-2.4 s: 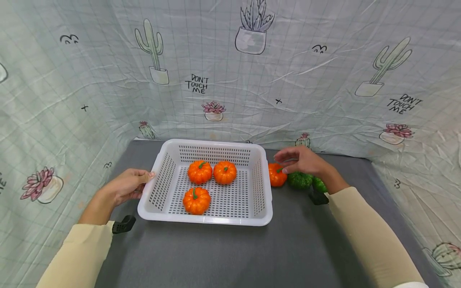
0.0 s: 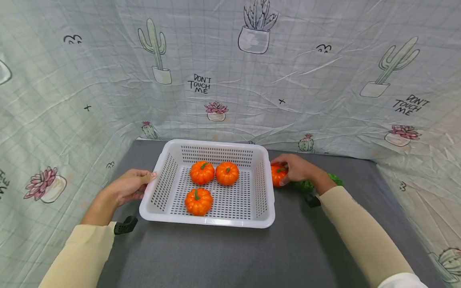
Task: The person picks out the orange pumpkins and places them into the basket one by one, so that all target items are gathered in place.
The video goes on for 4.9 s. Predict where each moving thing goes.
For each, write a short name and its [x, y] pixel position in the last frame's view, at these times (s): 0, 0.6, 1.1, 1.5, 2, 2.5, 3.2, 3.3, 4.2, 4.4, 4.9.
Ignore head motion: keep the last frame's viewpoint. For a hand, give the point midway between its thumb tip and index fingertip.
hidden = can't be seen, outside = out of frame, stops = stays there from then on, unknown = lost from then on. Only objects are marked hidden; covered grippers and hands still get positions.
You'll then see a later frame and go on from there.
small orange pumpkin: [278, 175] [280, 174] [283, 174] [286, 174] [287, 173] [288, 172] [286, 171] [285, 170] [279, 174] [276, 174] [270, 175]
right hand: [274, 174] [276, 173] [280, 173] [284, 174] [285, 174] [286, 172] [285, 171] [284, 171] [277, 173] [274, 174] [267, 176]

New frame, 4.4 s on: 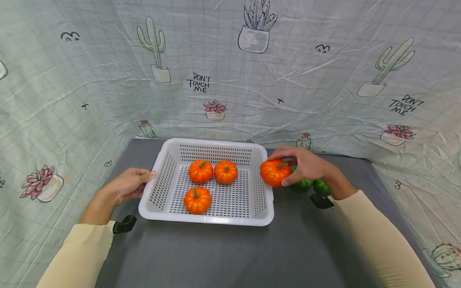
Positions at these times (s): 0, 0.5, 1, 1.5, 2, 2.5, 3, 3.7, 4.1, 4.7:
small orange pumpkin: [275, 173] [269, 174] [265, 176] [261, 176] [257, 178] [253, 179] [250, 180] [246, 182] [244, 185] [240, 186]
right hand: [273, 173] [266, 175] [262, 176] [258, 177] [254, 178] [251, 179] [248, 181] [244, 183] [241, 185] [239, 186]

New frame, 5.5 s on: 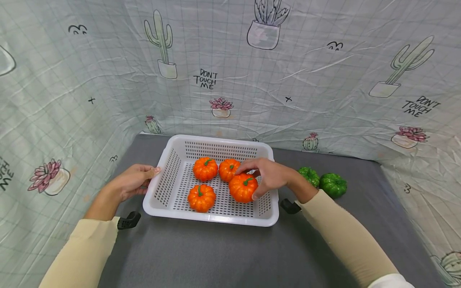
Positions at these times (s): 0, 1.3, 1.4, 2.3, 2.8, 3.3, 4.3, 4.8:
small orange pumpkin: [243, 188] [238, 192] [238, 192] [234, 196] [233, 197] [233, 197] [231, 199] hidden
right hand: [242, 187] [236, 190] [236, 191] [233, 194] [233, 194] stops

